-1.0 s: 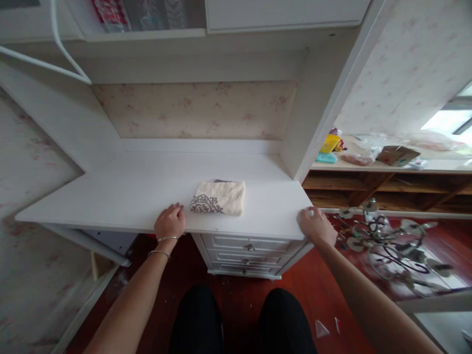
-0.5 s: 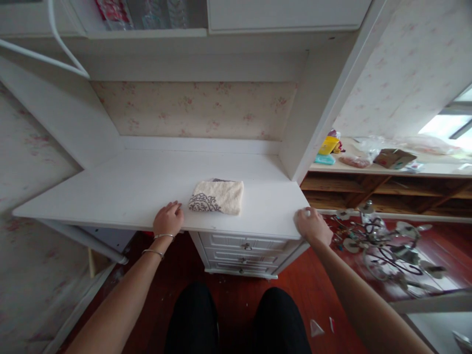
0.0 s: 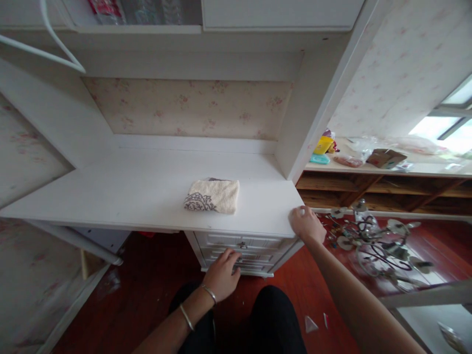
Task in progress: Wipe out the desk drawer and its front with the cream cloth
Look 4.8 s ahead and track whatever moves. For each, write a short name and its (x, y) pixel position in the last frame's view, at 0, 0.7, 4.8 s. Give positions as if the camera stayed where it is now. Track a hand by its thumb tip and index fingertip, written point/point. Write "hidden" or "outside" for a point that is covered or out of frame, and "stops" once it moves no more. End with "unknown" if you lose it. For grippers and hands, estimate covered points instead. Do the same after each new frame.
cream patterned cloth: (213, 196) (213, 196) (217, 243)
wooden drawer with white front: (242, 243) (240, 242) (242, 327)
left hand: (238, 269)/(244, 256) (245, 257)/(249, 247) outside
right hand: (296, 208)/(300, 208) (296, 208)/(300, 208) (232, 271)/(220, 261)

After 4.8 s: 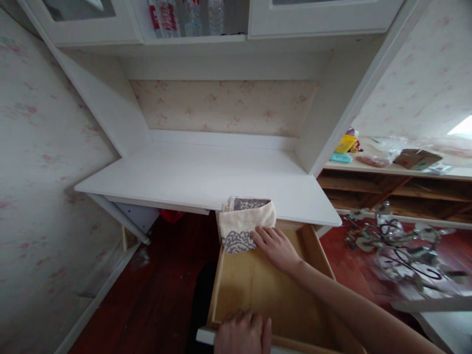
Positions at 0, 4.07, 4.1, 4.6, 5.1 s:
cream patterned cloth: (246, 222) (285, 264) (286, 266) (291, 297) (271, 274)
right hand: (263, 243)/(251, 235) (277, 277)/(273, 253) (278, 282)/(274, 257) (292, 332)/(277, 285) unknown

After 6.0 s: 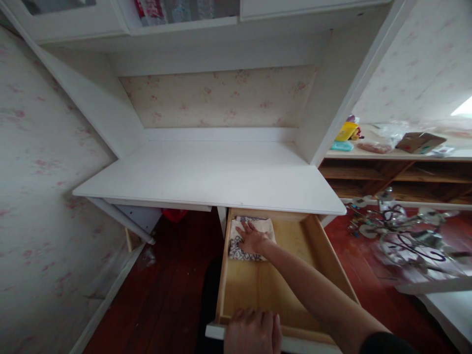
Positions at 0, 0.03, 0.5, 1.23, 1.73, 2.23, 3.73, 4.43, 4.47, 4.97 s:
cream patterned cloth: (250, 239) (250, 239) (265, 239) (289, 243) (301, 288) hidden (254, 262) (263, 239) (266, 238) (288, 241)
right hand: (238, 245)/(237, 228) (238, 245)/(237, 228) (255, 245)/(251, 229) (282, 254)/(276, 232) (303, 323)/(284, 273) unknown

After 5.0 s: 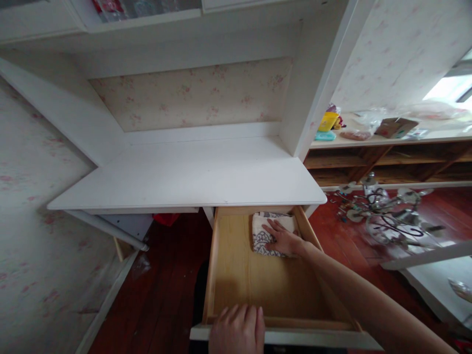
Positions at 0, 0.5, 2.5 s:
cream patterned cloth: (274, 234) (286, 277) (277, 234)
right hand: (267, 248)/(264, 226) (287, 310)/(272, 268) (271, 245)/(265, 228)

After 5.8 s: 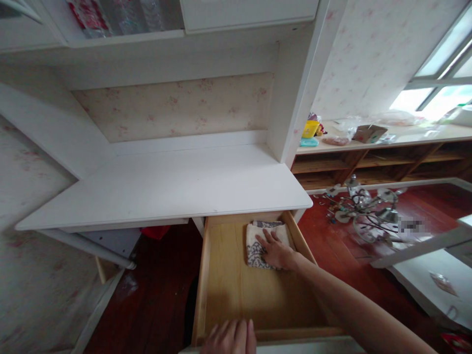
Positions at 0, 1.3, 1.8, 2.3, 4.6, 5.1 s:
cream patterned cloth: (268, 245) (229, 247) (245, 241) (265, 239) (266, 237) (272, 260)
right hand: (267, 260)/(254, 246) (218, 267)/(216, 242) (237, 254)/(235, 234) (265, 255)/(258, 234) (263, 248)/(257, 230) (279, 281)/(263, 266)

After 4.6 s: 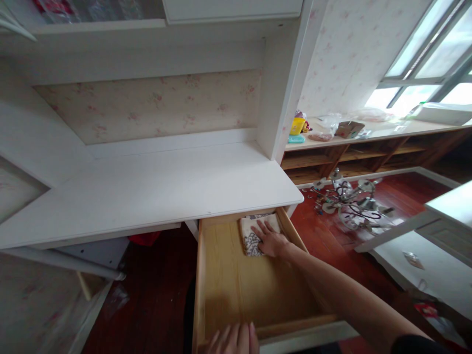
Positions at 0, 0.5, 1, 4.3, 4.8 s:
cream patterned cloth: (260, 234) (268, 257) (274, 284) (229, 281) (225, 245)
right hand: (259, 246)/(252, 228) (275, 277)/(260, 263) (286, 306)/(259, 289) (225, 304)/(212, 282) (215, 256)/(211, 240)

